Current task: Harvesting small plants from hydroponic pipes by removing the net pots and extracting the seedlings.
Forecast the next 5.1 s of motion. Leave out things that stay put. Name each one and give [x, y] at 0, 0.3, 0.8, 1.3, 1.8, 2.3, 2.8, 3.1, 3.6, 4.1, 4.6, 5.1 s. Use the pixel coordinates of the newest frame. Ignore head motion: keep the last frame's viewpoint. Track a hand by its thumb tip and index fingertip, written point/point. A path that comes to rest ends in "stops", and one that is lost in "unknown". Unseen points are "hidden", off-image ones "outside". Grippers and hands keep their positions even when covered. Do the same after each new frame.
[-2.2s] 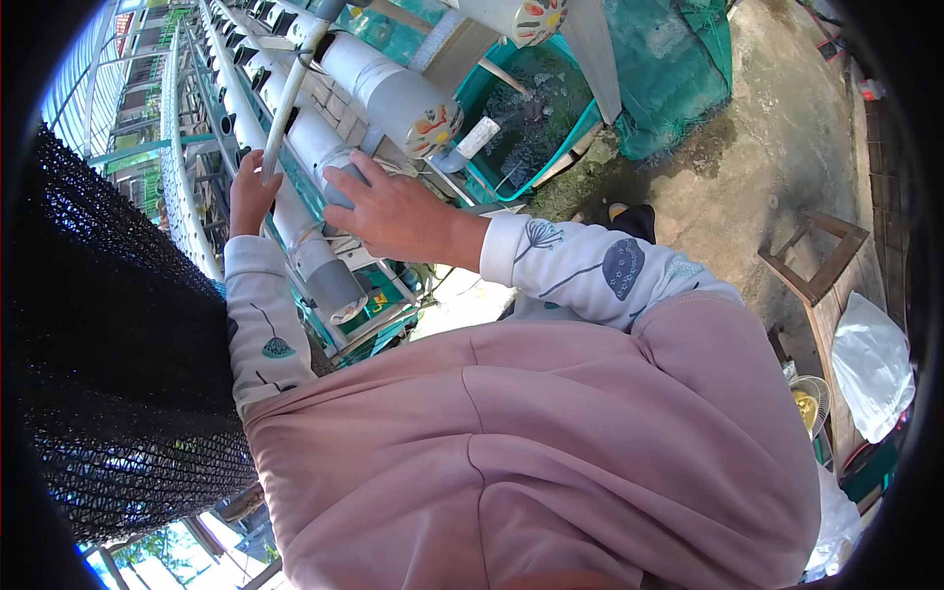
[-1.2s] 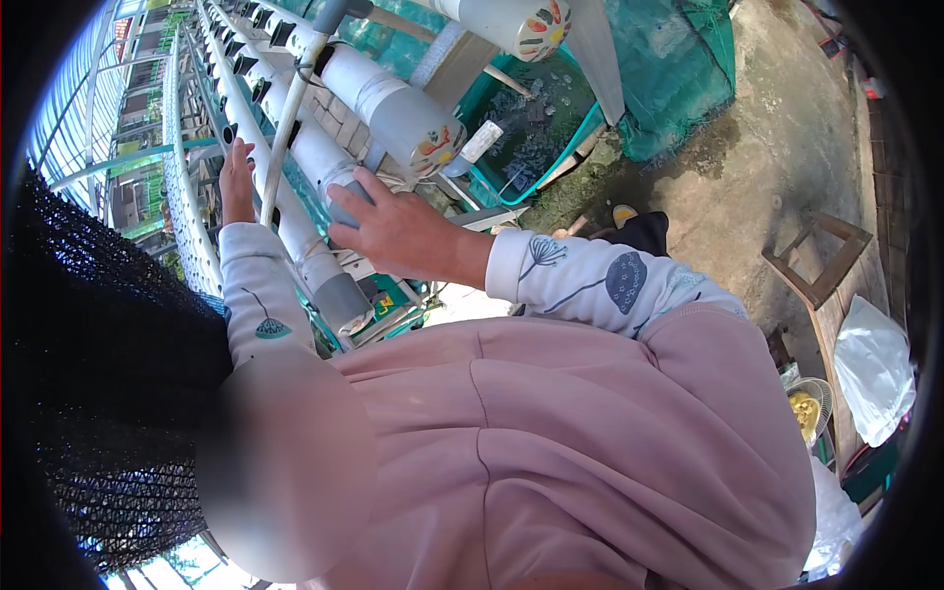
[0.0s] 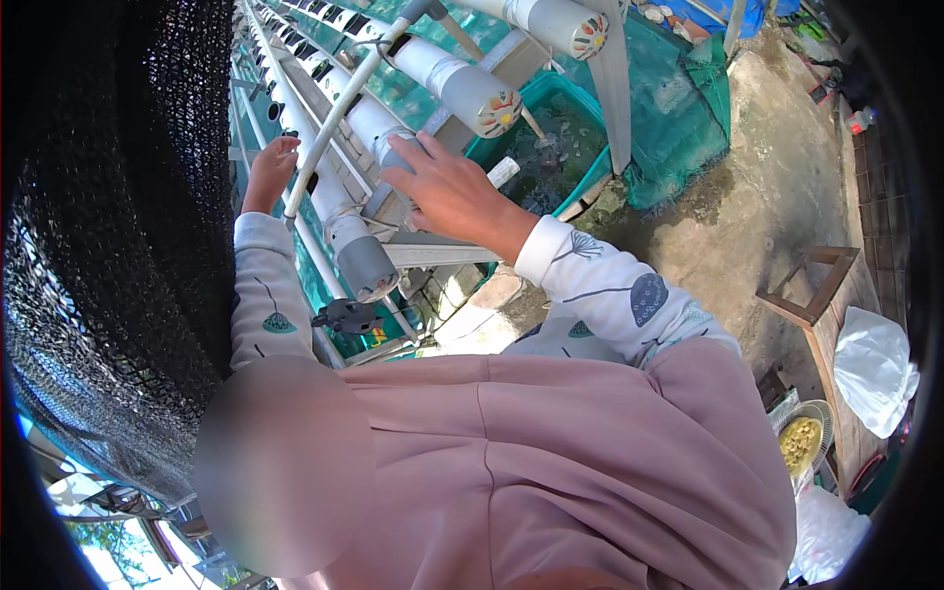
black shade net: [133, 251] [133, 251] [133, 251] [133, 251] [133, 251] [133, 251] [133, 251] [121, 327] [124, 361] [141, 419] [143, 398] [146, 338]
left hand: [294, 154]/[296, 141] [310, 132]/[317, 114] [310, 136]/[323, 115] [301, 131]/[311, 108] [316, 121]/[324, 95] [353, 103]/[364, 73] [209, 379]/[245, 157] [145, 368]/[136, 178] [102, 308]/[152, 181] [99, 297]/[144, 184] [110, 241]/[116, 177] [174, 227]/[157, 209]
right hand: [418, 212]/[392, 175] [417, 204]/[394, 175] [416, 204]/[394, 175] [413, 210]/[383, 164] [551, 216]/[561, 206] [682, 396]/[688, 391] [712, 343]/[716, 339] [738, 337]/[740, 336] [756, 347]/[755, 347] [768, 342]/[767, 340] [751, 358]/[752, 349] [736, 378]/[738, 371]

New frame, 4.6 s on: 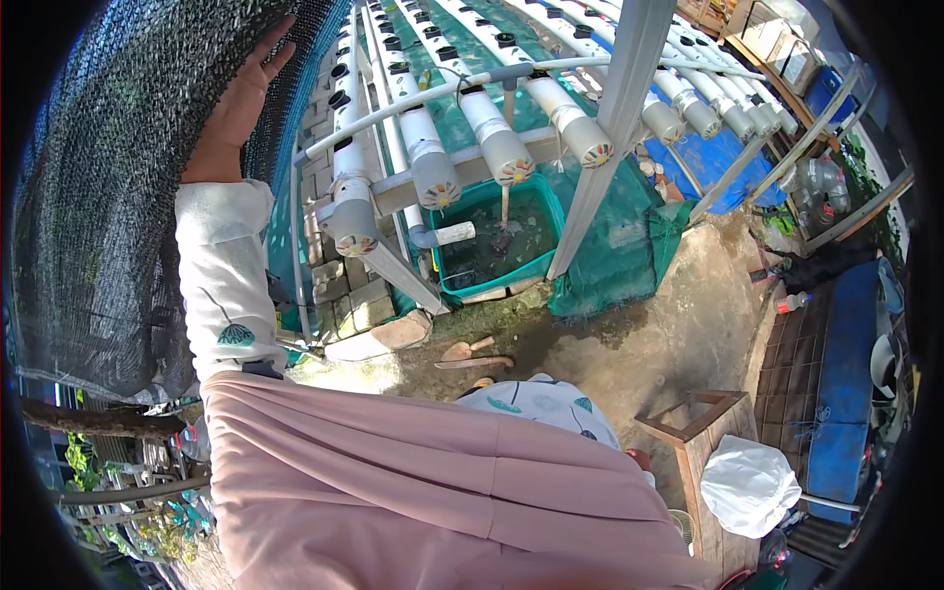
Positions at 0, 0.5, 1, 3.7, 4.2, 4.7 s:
black shade net: [118, 184] [131, 156] [223, 177] hidden hidden [172, 230]
left hand: [230, 36]/[261, 3] [228, 88]/[221, 64] [299, 143]/[365, 120] [121, 283]/[126, 259] unknown
right hand: [620, 459]/[622, 452] [602, 470]/[605, 466] [561, 321]/[575, 285] unknown

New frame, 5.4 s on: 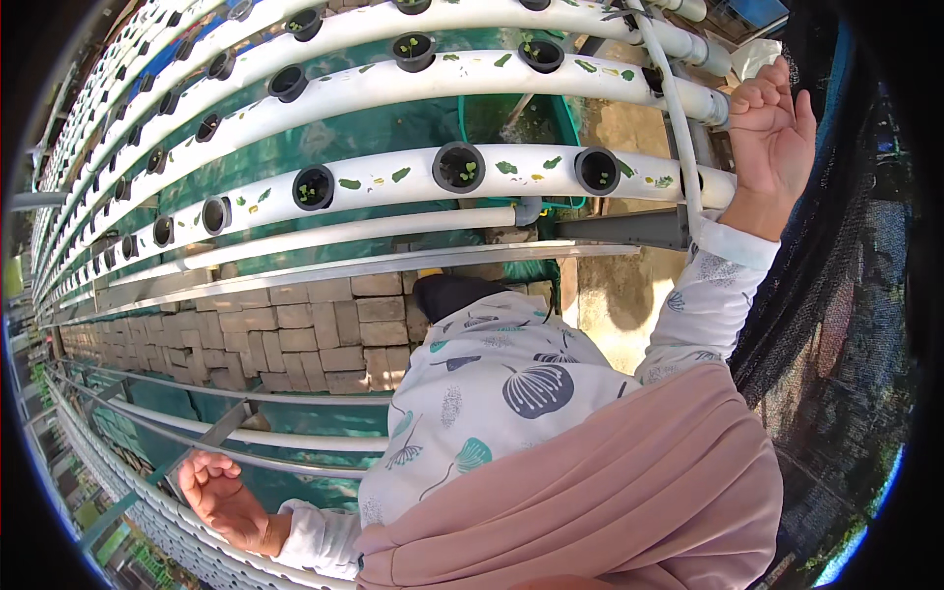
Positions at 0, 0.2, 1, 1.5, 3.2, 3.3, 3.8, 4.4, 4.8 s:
black shade net: [819, 280] [761, 305] stops
black net pot: [208, 128] [208, 128] [208, 128] [208, 128] [208, 128] [208, 128] [225, 128] [194, 133] [217, 179]
left hand: [219, 529]/[185, 454] [175, 451]/[172, 375] [150, 298]/[175, 218] [155, 337]/[169, 271] [180, 242]/[176, 215] [186, 214]/[178, 185] [230, 148]/[229, 104] [211, 145]/[178, 108] [237, 195]/[205, 152]
right hand: [807, 98]/[777, 60] [823, 131]/[791, 79] [464, 206]/[463, 131] [461, 200]/[438, 144] [262, 258]/[250, 244] [266, 254]/[254, 241] [345, 241]/[337, 225] [260, 196]/[247, 182] [251, 211]/[240, 154]

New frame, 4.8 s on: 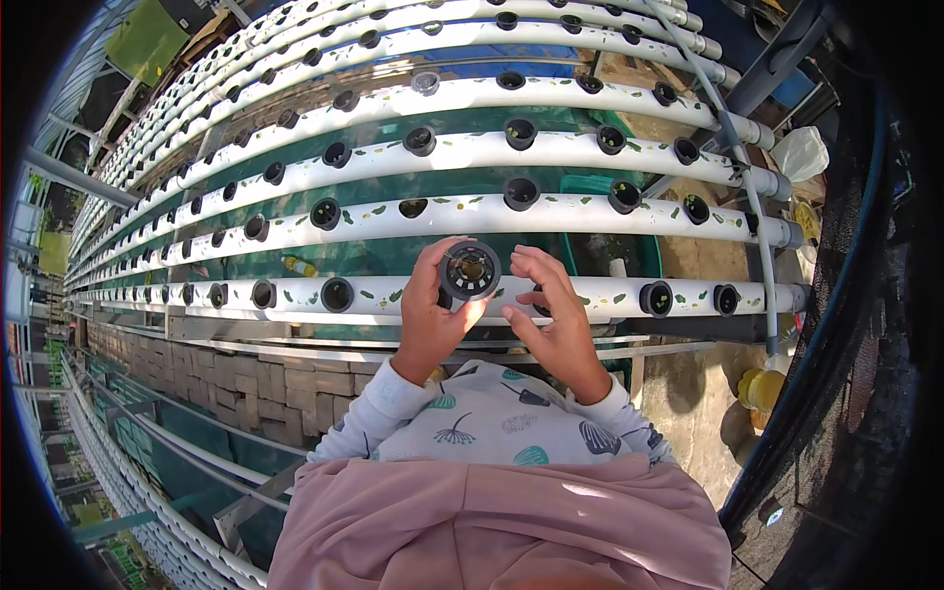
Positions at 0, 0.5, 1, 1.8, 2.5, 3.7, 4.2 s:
black net pot: [469, 270] [359, 332] [318, 382] [316, 388] [334, 274] [339, 320] [306, 329]
grey-rimmed black net pot: [426, 83] [426, 83] [426, 83] [427, 82] [386, 69] [321, 313] [278, 333]
left hand: [481, 289]/[456, 239] [384, 341]/[347, 308] [342, 384]/[302, 368] [340, 389]/[301, 376] [364, 288]/[325, 258] [370, 331]/[353, 290] [336, 327]/[304, 289]
right hand: [511, 310]/[515, 258] [584, 212]/[570, 169] [450, 91]/[444, 61] [440, 99]/[422, 71] [421, 85]/[379, 52] [412, 346]/[422, 254] [555, 318]/[577, 273]

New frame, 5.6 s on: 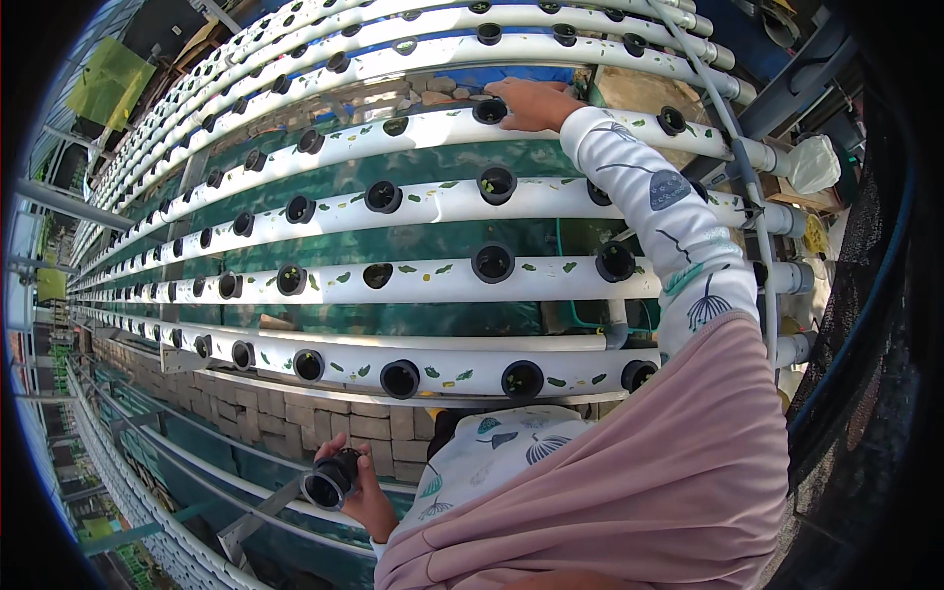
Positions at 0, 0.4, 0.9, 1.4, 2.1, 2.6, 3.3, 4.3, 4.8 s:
black net pot: [341, 471] [341, 473] [346, 463] [348, 465] [350, 475] [292, 434] [285, 372] [289, 349] [266, 344]
grey-rimmed black net pot: [326, 485] [327, 487] [332, 476] [334, 478] [337, 489] [280, 444] [281, 377] [288, 351] [258, 347]
black net pot with seedling: [490, 111] [486, 104] [482, 103] [495, 92] [486, 112] stops
black net pot with rooted seedling: [310, 142] [310, 142] [310, 142] [310, 142] [310, 142] [310, 142] [310, 142] [287, 138] [228, 206]
left hand: [363, 457]/[324, 444] [361, 458]/[325, 448] [368, 448]/[332, 436] [372, 451]/[337, 439] [373, 460]/[338, 448] [313, 424]/[283, 406] [307, 368]/[280, 343] [313, 341]/[286, 321] [289, 335]/[269, 318]
right hand: [503, 122]/[488, 92] [495, 122]/[477, 87] [487, 116]/[473, 81] [490, 104]/[491, 78] [496, 124]/[478, 74] [442, 223]/[406, 178] [328, 181]/[317, 143] [303, 150]/[266, 125] [224, 219]/[231, 163]

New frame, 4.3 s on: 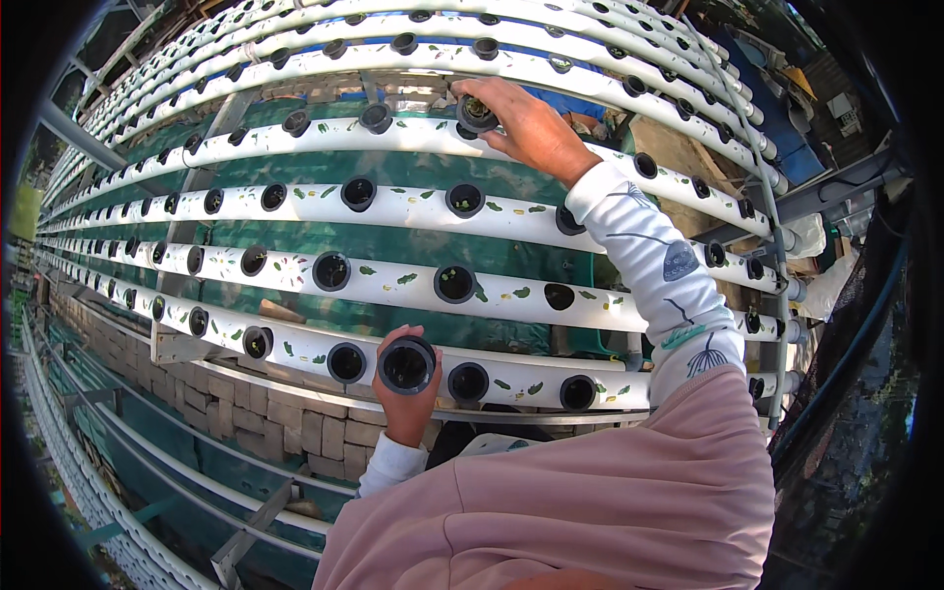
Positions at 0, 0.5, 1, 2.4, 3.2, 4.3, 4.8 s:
black net pot: [407, 363] [395, 359] [331, 381] [388, 372] [379, 341] [420, 299] [421, 297]
grey-rimmed black net pot: [406, 366] [379, 361] [280, 385] [360, 361] [345, 330] [387, 287] [388, 284]
black net pot with rooted seedling: [476, 112] [463, 171] [446, 315] [495, 359] [506, 355] [493, 329] [492, 325]
left hand: [441, 355]/[408, 328] [435, 349]/[408, 326] [369, 354]/[344, 331] [447, 371]/[422, 351] [406, 337]/[400, 319] [446, 300]/[449, 274] [445, 295]/[445, 276]
right hand: [485, 133]/[463, 86] [476, 190]/[484, 117] [481, 357]/[488, 250] [519, 391]/[529, 318] [496, 383]/[528, 326] [482, 398]/[514, 344] [480, 386]/[508, 345]

